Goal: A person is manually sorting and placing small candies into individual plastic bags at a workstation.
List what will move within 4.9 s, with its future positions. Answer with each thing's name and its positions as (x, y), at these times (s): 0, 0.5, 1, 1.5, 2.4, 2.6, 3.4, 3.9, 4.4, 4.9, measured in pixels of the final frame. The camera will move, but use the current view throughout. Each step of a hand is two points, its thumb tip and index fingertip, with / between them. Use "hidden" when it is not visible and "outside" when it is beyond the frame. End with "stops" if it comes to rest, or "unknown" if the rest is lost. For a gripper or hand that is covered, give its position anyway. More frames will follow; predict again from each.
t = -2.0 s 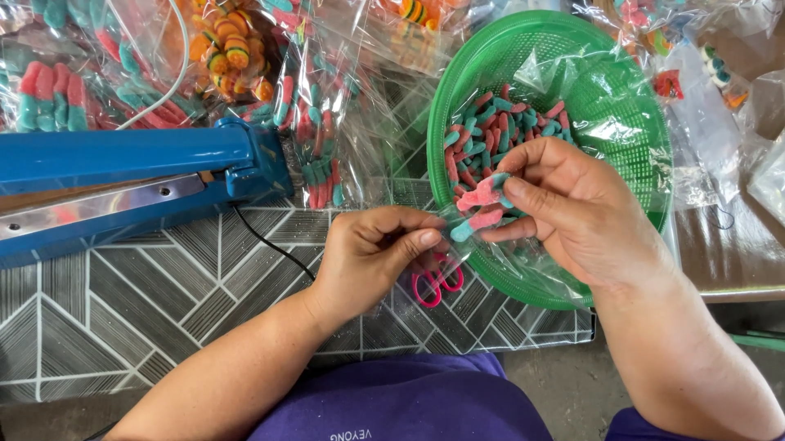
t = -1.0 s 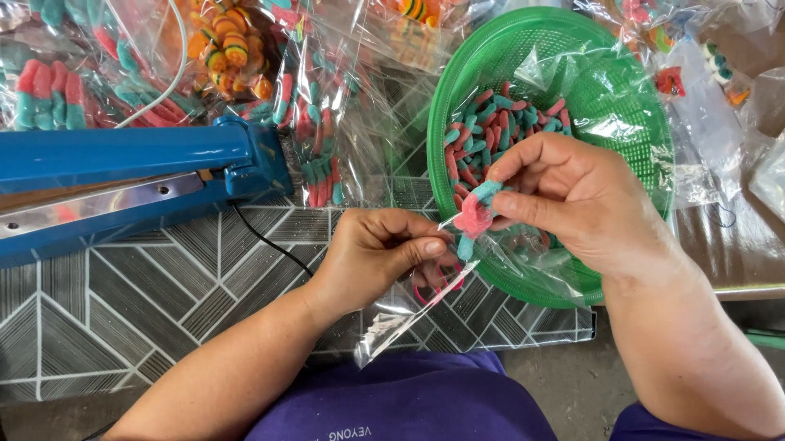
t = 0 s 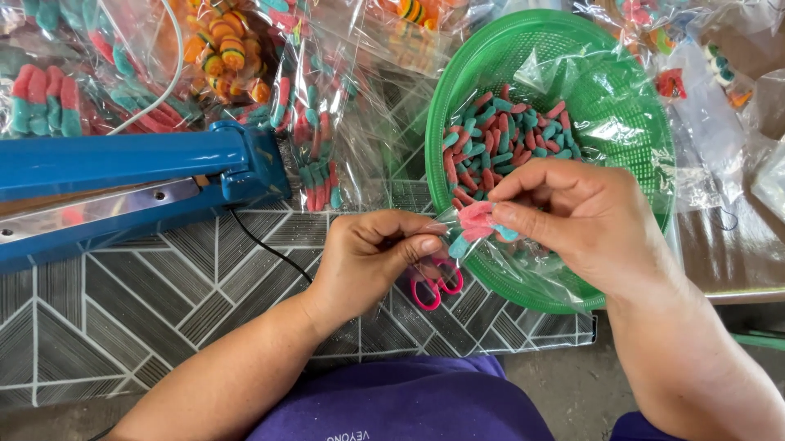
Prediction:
clear plastic bag: (423, 276) (424, 277) (419, 275) (417, 277) (414, 278) (417, 278) (433, 293) (433, 298) (430, 301) (422, 299)
bunch of pink and blue gummy worms: (476, 225) (459, 234) (455, 234) (449, 237) (433, 246) (434, 251) (446, 274) (446, 278) (449, 276) (447, 268)
left hand: (434, 245)/(441, 228) (437, 250)/(448, 238) (433, 244)/(443, 230) (428, 241)/(436, 226) (437, 257)/(420, 199) (442, 269)/(425, 210) (449, 327)/(466, 232) (453, 336)/(467, 264) (440, 315)/(433, 289) (433, 293)/(449, 266)
right hand: (496, 214)/(493, 198) (468, 225)/(463, 207) (472, 246)/(450, 198) (482, 248)/(454, 200) (470, 235)/(452, 206) (468, 241)/(453, 220) (475, 268)/(477, 265) (481, 261)/(477, 258) (479, 281)/(477, 256) (486, 257)/(479, 250)

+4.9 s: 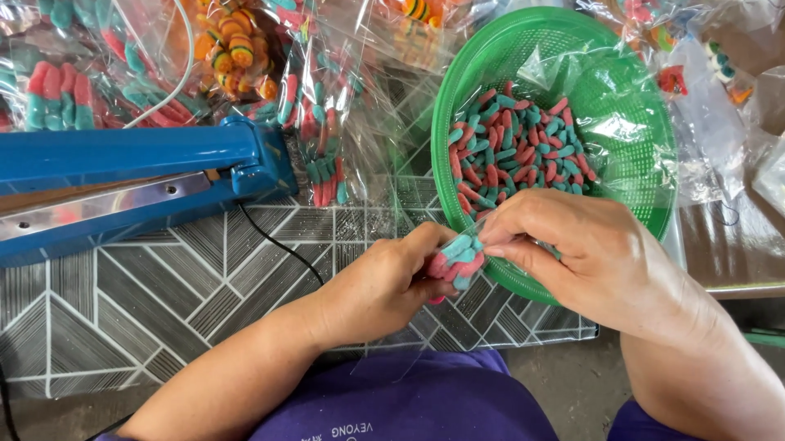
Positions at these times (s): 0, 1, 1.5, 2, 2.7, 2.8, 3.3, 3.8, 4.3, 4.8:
clear plastic bag: (432, 292) (432, 297) (417, 296) (437, 268) (509, 211) (516, 208) (481, 270) (379, 242) (325, 61) (315, 61)
bunch of pink and blue gummy worms: (456, 261) (448, 259) (441, 259) (448, 263) (479, 239) (479, 243) (532, 413) (385, 285) (337, 188) (298, 110)
left hand: (442, 287)/(457, 259) (458, 280)/(464, 260) (462, 282)/(466, 257) (458, 284)/(457, 278) (477, 280)/(479, 263) (480, 281)/(468, 275) (456, 323)/(445, 193) (400, 265)/(408, 279) (359, 164)/(365, 67) (358, 190)/(334, 210)
right hand: (495, 250)/(488, 243) (475, 249)/(470, 247) (464, 268)/(453, 250) (479, 276)/(465, 259) (739, 350)/(696, 319) (733, 353)/(692, 328) (659, 418)/(629, 385) (705, 236)/(764, 224) outside/(763, 319) outside

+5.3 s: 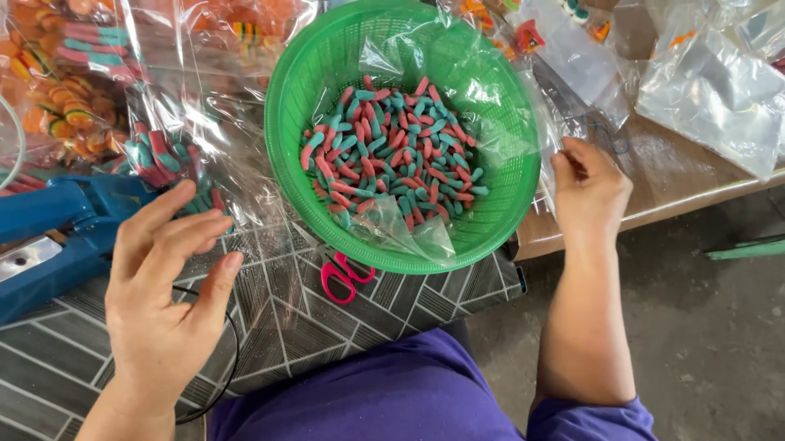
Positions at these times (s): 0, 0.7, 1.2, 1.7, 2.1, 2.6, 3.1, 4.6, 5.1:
clear plastic bag: hidden (557, 119) (586, 68) (291, 287) (296, 275) (353, 301) (335, 315) (247, 238) (241, 236)
left hand: (233, 248)/(225, 223) (258, 265)/(252, 236) (326, 330)/(344, 318) (258, 242)/(262, 227) (303, 292)/(286, 281) (246, 222)/(201, 167) (336, 317)/(332, 315) (233, 180)/(242, 190) (229, 182)/(237, 189)
right hand: (560, 157)/(566, 139) (557, 156)/(563, 150) (596, 133)/(591, 144) (340, 341)/(325, 332) (353, 325)/(363, 242) (414, 303)/(421, 305) (348, 329)/(370, 335) (361, 145)/(355, 125) (367, 155)/(361, 136)

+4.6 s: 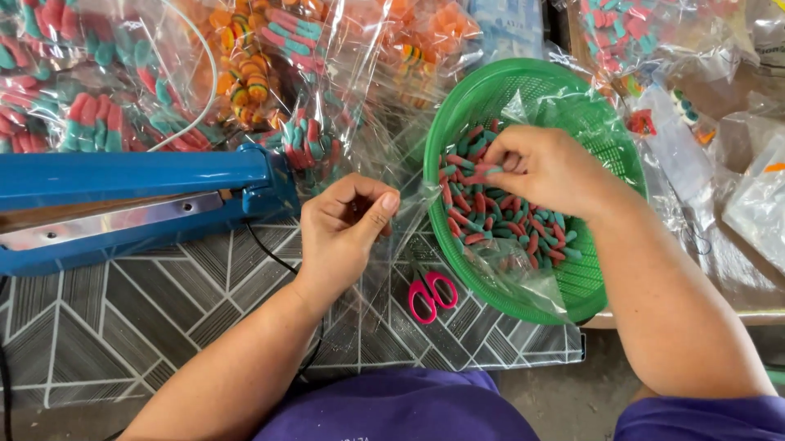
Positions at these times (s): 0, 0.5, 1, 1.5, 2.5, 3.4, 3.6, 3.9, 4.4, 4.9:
bunch of pink and blue gummy worms: (483, 173) (481, 171) (492, 176) (489, 176) (522, 189) (508, 185) (505, 184) (500, 183) (466, 184) (464, 176)
right hand: (490, 184)/(489, 165) (488, 194)/(484, 174) (490, 195)/(492, 180) (495, 207)/(493, 190) (515, 197)/(510, 181) (476, 197)/(474, 193) (486, 202)/(491, 199) (497, 178)/(484, 175) (459, 172)/(460, 165) (465, 169)/(466, 162)

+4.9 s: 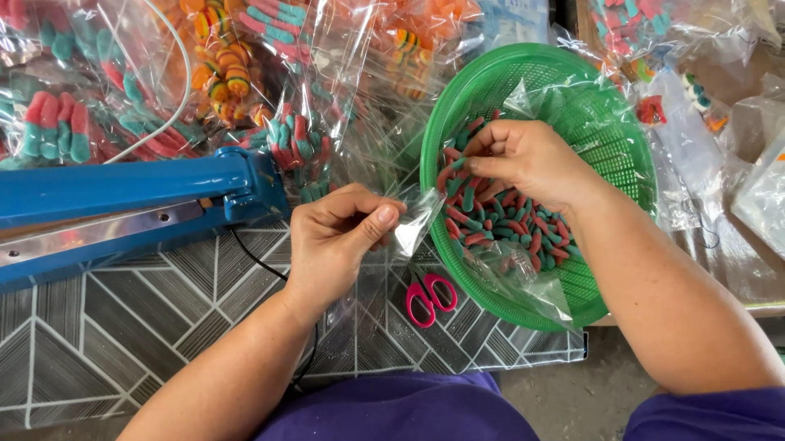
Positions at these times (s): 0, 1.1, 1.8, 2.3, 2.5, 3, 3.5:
clear plastic bag: (392, 245) (402, 246) (404, 253) (400, 257) stops
bunch of pink and blue gummy worms: (464, 175) (504, 160) (456, 179) (461, 189) (465, 196) (458, 198) (446, 207)
left hand: (396, 205)/(400, 210) (404, 220)/(411, 220) (412, 232)/(418, 226) (406, 223)/(412, 229) (404, 221)/(414, 225) (406, 224)/(412, 226) (416, 233)/(420, 216)
right hand: (465, 168)/(466, 159) (527, 162)/(524, 127) (470, 180)/(464, 152) (474, 200)/(477, 163) (473, 212)/(472, 178) (469, 211)/(461, 177) (463, 212)/(440, 180)

